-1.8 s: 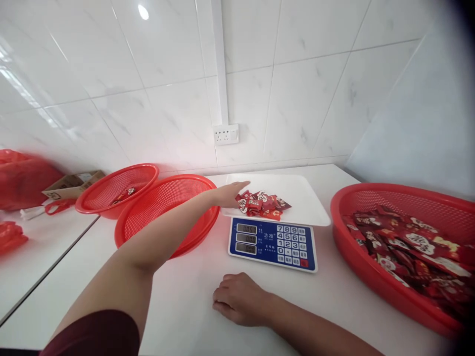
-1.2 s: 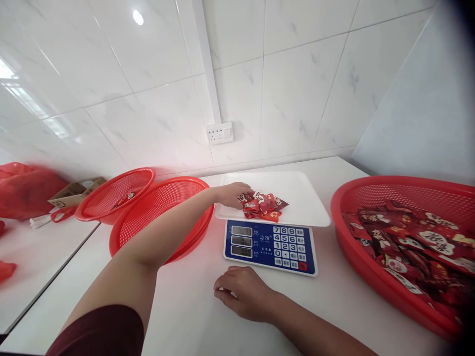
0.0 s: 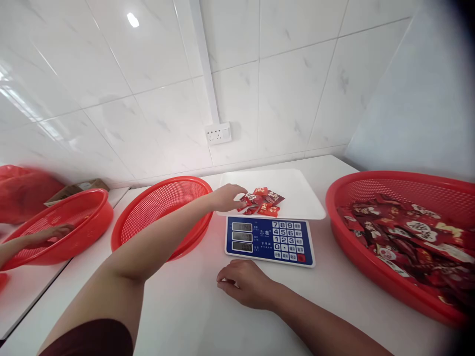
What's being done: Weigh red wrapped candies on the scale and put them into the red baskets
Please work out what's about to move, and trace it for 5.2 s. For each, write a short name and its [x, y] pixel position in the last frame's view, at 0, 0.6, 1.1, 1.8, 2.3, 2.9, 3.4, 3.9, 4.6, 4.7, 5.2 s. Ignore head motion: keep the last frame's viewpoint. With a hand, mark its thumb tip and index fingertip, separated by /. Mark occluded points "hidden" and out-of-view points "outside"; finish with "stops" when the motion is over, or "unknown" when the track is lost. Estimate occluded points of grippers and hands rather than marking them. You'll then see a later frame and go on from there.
small orange-red candy: [273, 210] [273, 210] [273, 210] [273, 210] [273, 210] [273, 210] [273, 210] [250, 188] hidden hidden hidden
bunch of red wrapped candies: [249, 200] [247, 195] [230, 188] hidden hidden hidden hidden hidden hidden hidden hidden
bunch of red wrapped candies: hidden [267, 198] [267, 198] [275, 200] [274, 197] [224, 171] hidden hidden hidden hidden hidden
left hand: [244, 204]/[246, 194] [246, 195]/[246, 191] [229, 188]/[227, 192] [285, 217]/[278, 190] [283, 204]/[275, 196] [231, 176]/[225, 176] [232, 196]/[237, 194] [238, 192]/[249, 188] [159, 246]/[171, 227] unknown
right hand: [221, 283]/[217, 287] [222, 280]/[218, 284] [223, 277]/[219, 280] [224, 276]/[219, 280] [223, 279]/[219, 283] [223, 275]/[219, 278] [223, 277]/[218, 282] [226, 273]/[220, 278] [233, 272]/[228, 274] [258, 259]/[251, 257] [367, 241]/[352, 215]

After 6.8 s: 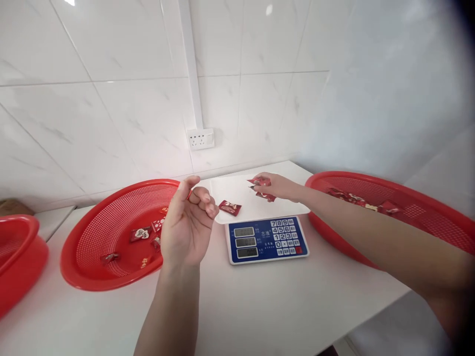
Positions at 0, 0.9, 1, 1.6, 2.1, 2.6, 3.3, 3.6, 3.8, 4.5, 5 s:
handful of red wrapped candies: [261, 188] [253, 198] [240, 205] stops
handful of red wrapped candies: hidden hidden hidden hidden hidden hidden [279, 191] [269, 190] [276, 186] [266, 198] [263, 196]
left hand: [186, 180]/[196, 181] [188, 179]/[200, 183] [188, 179]/[200, 184] [180, 179]/[193, 184] [170, 177]/[181, 184] [172, 185]/[190, 184] [182, 180]/[194, 187] [182, 181]/[195, 188] [180, 179]/[194, 188] stops
right hand: [253, 190]/[253, 184] [249, 192]/[241, 184] [246, 188]/[238, 181] [280, 182]/[274, 176] [361, 239]/[344, 228] unknown

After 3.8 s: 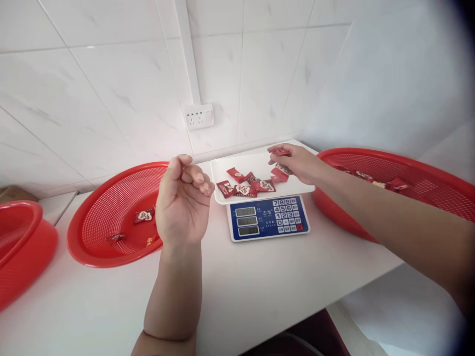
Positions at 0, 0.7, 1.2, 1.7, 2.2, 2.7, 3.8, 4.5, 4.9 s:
handful of red wrapped candies: [280, 164] [269, 177] [265, 175] [266, 183] stops
left hand: [174, 155]/[189, 163] [175, 154]/[190, 163] [176, 152]/[192, 163] [181, 151]/[197, 162] [172, 155]/[190, 164] [188, 156]/[204, 164] [176, 158]/[195, 168] [195, 159]/[212, 167] [201, 215]/[196, 195]
right hand: [270, 157]/[266, 152] [256, 166]/[254, 160] [263, 144]/[261, 136] [282, 125]/[272, 122] [319, 189]/[311, 187] [297, 191]/[295, 187] [256, 315]/[246, 324] [378, 179]/[324, 166] [272, 324]/[229, 290]

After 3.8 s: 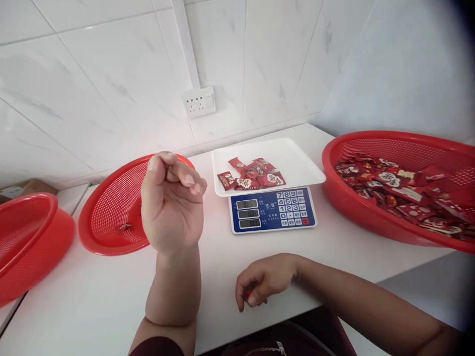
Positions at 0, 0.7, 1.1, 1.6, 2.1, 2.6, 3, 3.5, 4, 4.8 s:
red plastic basket: [31, 243] [31, 243] [31, 243] [31, 243] outside [76, 318] [101, 267] [119, 229] [141, 201] [141, 201]
left hand: [155, 153]/[175, 163] [177, 152]/[195, 161] [199, 207]/[194, 188] [61, 242]/[44, 236] [80, 232]/[74, 227] [98, 227]/[89, 228] unknown
right hand: [250, 307]/[242, 312] [402, 170]/[336, 154] [266, 316]/[227, 280] [252, 271]/[231, 252] [251, 273]/[231, 256] [252, 272]/[232, 255] [255, 283]/[231, 260] [254, 279]/[231, 258] [253, 273]/[232, 254] [252, 270]/[233, 252]

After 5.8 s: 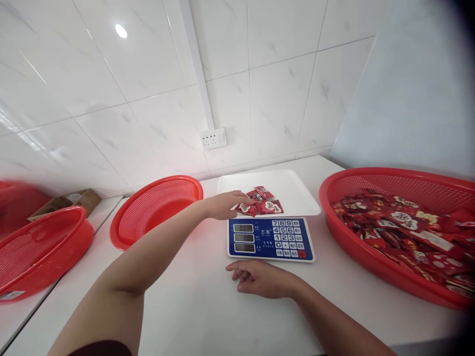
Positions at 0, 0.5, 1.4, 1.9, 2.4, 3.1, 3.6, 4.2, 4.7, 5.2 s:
bunch of red wrapped candies: [266, 200] [266, 200] [266, 200] [272, 193] [263, 187] hidden hidden hidden hidden hidden
handful of red wrapped candies: hidden hidden hidden hidden hidden hidden hidden [365, 206] [306, 183] [272, 194]
left hand: [233, 212]/[253, 203] [238, 211]/[247, 200] [242, 198]/[239, 183] [280, 199]/[272, 194] [261, 192]/[266, 188] [187, 198]/[184, 190] [207, 196]/[204, 176] [200, 188]/[200, 175] [225, 193]/[229, 188] [209, 186]/[213, 181]
right hand: [238, 290]/[226, 271] [237, 286]/[226, 269] [236, 288]/[225, 270] [236, 287]/[224, 268] [236, 288]/[225, 268] [237, 287]/[225, 265] [363, 231]/[342, 216] [367, 218]/[351, 208] [296, 185]/[297, 190] [269, 190]/[269, 179]

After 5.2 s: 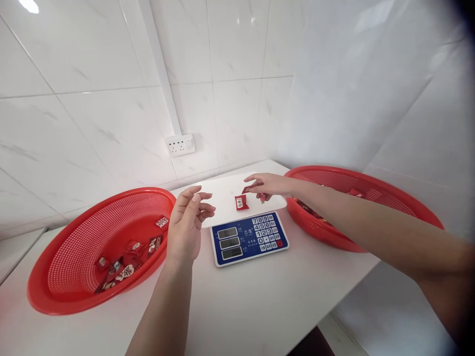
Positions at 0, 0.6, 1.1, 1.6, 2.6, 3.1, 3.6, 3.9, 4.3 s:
handful of red wrapped candies: hidden hidden hidden [355, 191] [355, 209] [337, 184] [246, 196] [246, 189] [253, 193]
left hand: [199, 194]/[200, 188] [203, 194]/[202, 188] [211, 195]/[209, 190] [213, 196]/[211, 192] [223, 202]/[220, 198] [222, 202]/[220, 199] [195, 196]/[199, 194] stops
right hand: [247, 192]/[244, 182] [284, 183]/[276, 174] unknown

